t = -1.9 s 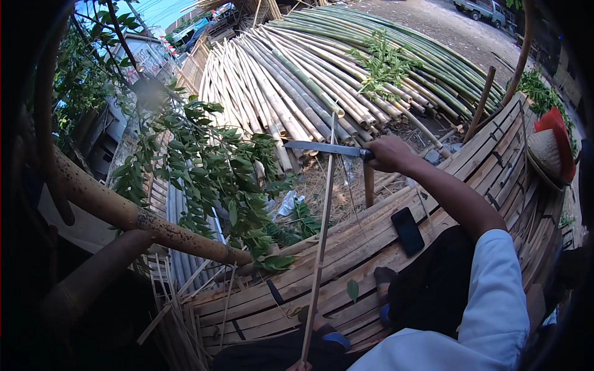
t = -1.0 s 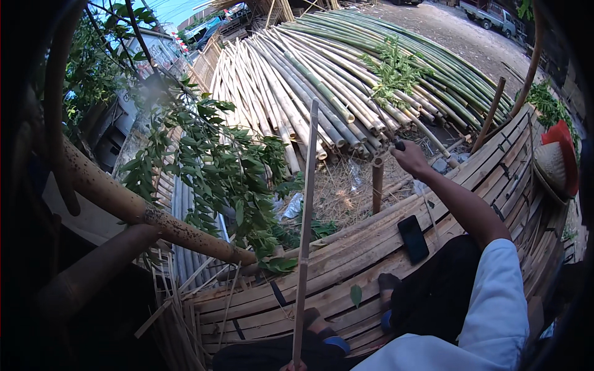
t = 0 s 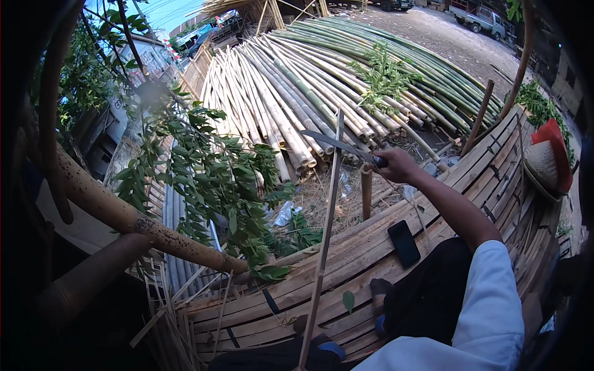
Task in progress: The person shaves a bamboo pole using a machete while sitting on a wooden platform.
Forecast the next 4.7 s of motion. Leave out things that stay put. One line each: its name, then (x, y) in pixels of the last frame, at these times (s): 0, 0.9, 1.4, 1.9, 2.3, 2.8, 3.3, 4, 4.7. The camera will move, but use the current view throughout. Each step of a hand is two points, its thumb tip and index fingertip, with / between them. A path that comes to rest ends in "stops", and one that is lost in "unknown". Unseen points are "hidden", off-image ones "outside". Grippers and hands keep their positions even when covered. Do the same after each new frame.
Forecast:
machete with black handle: (349, 148) (370, 136) (340, 150) (289, 216) (305, 162) (307, 201) (311, 208) (363, 144) (352, 166)
long flat bamboo strip: (325, 243) (306, 254) (292, 277) (305, 227) (325, 233) (322, 241) (324, 246) (345, 250) (338, 261)
left hand: outside (290, 366)/outside (280, 345)/(303, 355) (284, 324)/(312, 333) (309, 327)/(326, 330) (313, 329)/(317, 331) (315, 333)/(317, 337) (317, 345)/(318, 353) outside
right hand: (373, 164)/(376, 159) (376, 147)/(385, 150) (366, 168)/(377, 164) (335, 227)/(342, 214) (320, 210)/(332, 216) (339, 218)/(359, 208) (361, 198)/(366, 196) (393, 158)/(400, 160) (385, 165)/(391, 165)

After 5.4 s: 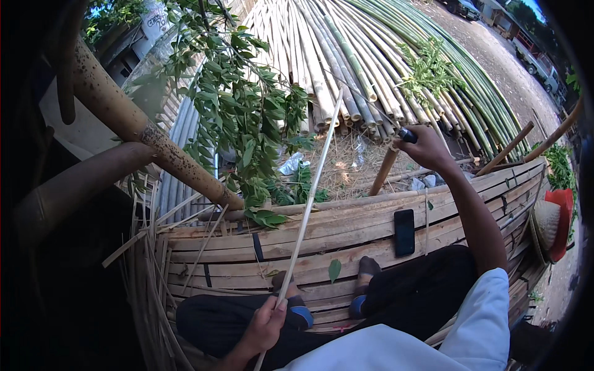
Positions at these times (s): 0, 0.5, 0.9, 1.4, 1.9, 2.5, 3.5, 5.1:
machete with black handle: (386, 119) (287, 245) (318, 180) (294, 245) (325, 170) (314, 158) (349, 143) (319, 205)
long flat bamboo strip: (303, 224) (329, 195) (335, 196) (321, 189) (318, 204) (319, 212) (337, 219) (324, 219)
left hand: (283, 301)/(284, 310) (313, 261)/(326, 262) (323, 265)/(325, 261) (305, 266)/(311, 273) (305, 268)/(313, 276) (308, 267)/(316, 274) (318, 273)/(322, 282) (310, 272)/(309, 273)
right hand: (396, 142)/(405, 144) (351, 245)/(352, 231) (325, 216)/(336, 209) (339, 246)/(364, 226) (356, 185)/(382, 181) (344, 179)/(370, 182) (374, 161)/(391, 172) (352, 207)/(381, 196)

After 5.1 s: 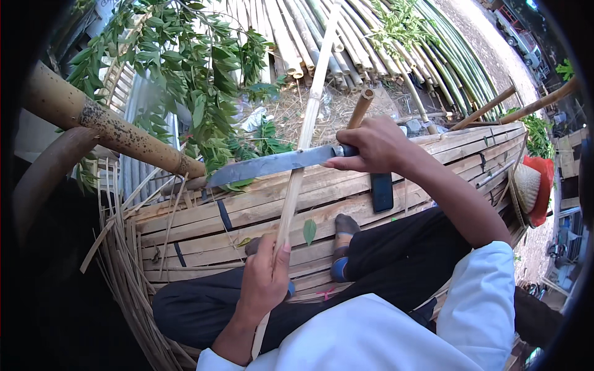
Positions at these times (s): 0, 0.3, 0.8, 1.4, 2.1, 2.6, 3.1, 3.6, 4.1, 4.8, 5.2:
machete with black handle: (288, 161) (293, 145) (289, 168) (317, 106) (287, 143) (314, 108) (290, 170) (325, 100) (297, 141) (346, 91) (375, 82)
long flat bamboo strip: (296, 178) (296, 172) (309, 181) (305, 179) (300, 173) (306, 178) (305, 182) (314, 177) (309, 181) (323, 181) (329, 185)
left hand: (286, 243)/(285, 243) (288, 244)/(284, 244) (298, 248)/(294, 246) (294, 249)/(293, 250) (287, 245)/(295, 254) (289, 243)/(297, 252) (290, 247)/(297, 256) (293, 248)/(300, 257) (295, 248)/(301, 256) (299, 260)/(303, 267) (291, 281)/(295, 286)
right hand: (329, 162)/(361, 149) (334, 143)/(368, 138) (335, 166)/(363, 155) (350, 129)/(374, 139) (334, 155)/(363, 149) (342, 127)/(367, 133) (335, 153)/(361, 146) (349, 118)/(374, 126) (339, 145)/(364, 141) (370, 108)/(390, 118) (396, 96)/(412, 111)

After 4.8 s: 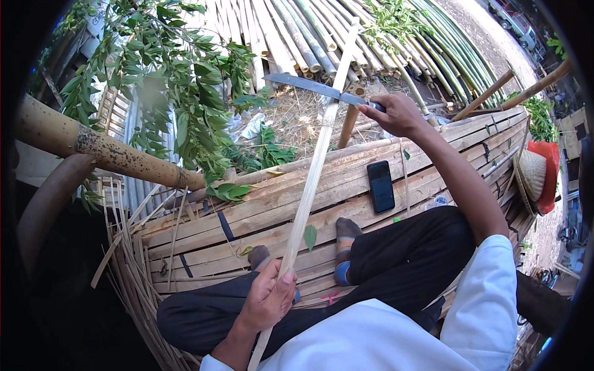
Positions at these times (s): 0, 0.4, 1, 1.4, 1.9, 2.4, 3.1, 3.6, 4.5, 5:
machete with black handle: (331, 93) (362, 80) (382, 74) (344, 56) (286, 103) (344, 39) (252, 176) (336, 45) (279, 106) (316, 69)
long flat bamboo strip: (310, 190) (317, 194) (317, 196) (295, 171) (265, 206) (287, 201) (262, 200) (283, 200) (269, 202) (267, 207)
left hand: (289, 272)/(295, 278) (283, 292)/(289, 296) (257, 323)/(266, 325) (263, 297)/(268, 291) (258, 260)/(268, 271) (262, 268)/(267, 277) (260, 266)/(263, 273) (267, 266)/(271, 274) (269, 266)/(271, 270) (269, 265)/(273, 269)
right hand: (357, 108)/(380, 115) (385, 92)/(404, 105) (396, 88)/(419, 101) (369, 76)/(390, 90) (320, 136)/(349, 134) (363, 77)/(369, 81) (316, 145)/(318, 140) (352, 82)/(358, 86) (327, 118)/(330, 116) (352, 103)/(355, 101)

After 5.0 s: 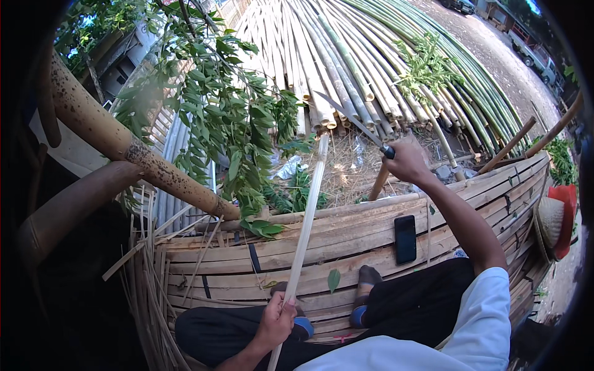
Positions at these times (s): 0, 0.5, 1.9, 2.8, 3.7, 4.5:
machete with black handle: (358, 124) (332, 153) (396, 130) (330, 174) (355, 213) (343, 245)
long flat bamboo strip: (302, 246) (307, 243) (312, 244) (304, 246) (292, 227) (294, 226)
left hand: (295, 297)/(297, 302) (294, 297)/(296, 301) (300, 302)/(302, 303) (296, 297)/(292, 294) (289, 294)/(286, 293) (290, 296)/(286, 294)
right hand: (388, 159)/(390, 157) (369, 173)/(372, 172) (409, 150)/(412, 151) (370, 188)/(374, 186) (376, 237)/(380, 227) (399, 237)/(407, 220)

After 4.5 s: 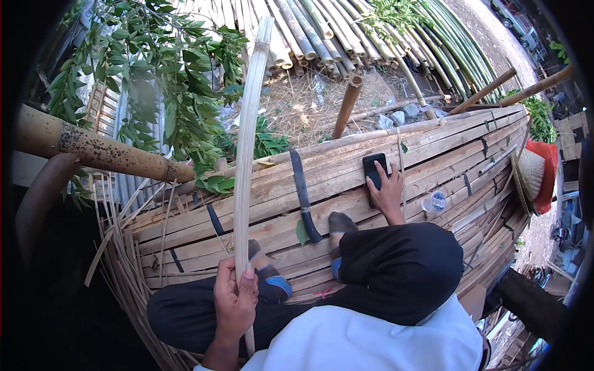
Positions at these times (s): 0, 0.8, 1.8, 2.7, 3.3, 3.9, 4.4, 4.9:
machete with black handle: (303, 196) (303, 196) (303, 196) (303, 196) (304, 192) (327, 163) (180, 222) (197, 222)
long flat bamboo strip: (242, 181) (241, 181) (241, 180) (242, 180) (249, 187) (245, 210) (238, 199) (250, 201)
left hand: (250, 266)/(248, 263) (250, 263)/(247, 258) (250, 263)/(246, 257) (252, 263)/(248, 257) (257, 260)/(249, 247) (251, 251)/(238, 227) (249, 246)/(247, 227) (251, 250)/(252, 243)
right hand: (369, 179)/(376, 161) (370, 182)/(379, 165) (367, 185)/(374, 168) (384, 177)/(396, 166) (305, 240)/(303, 227) (342, 179)/(342, 157) (288, 203)/(299, 179) (281, 203)/(299, 179)

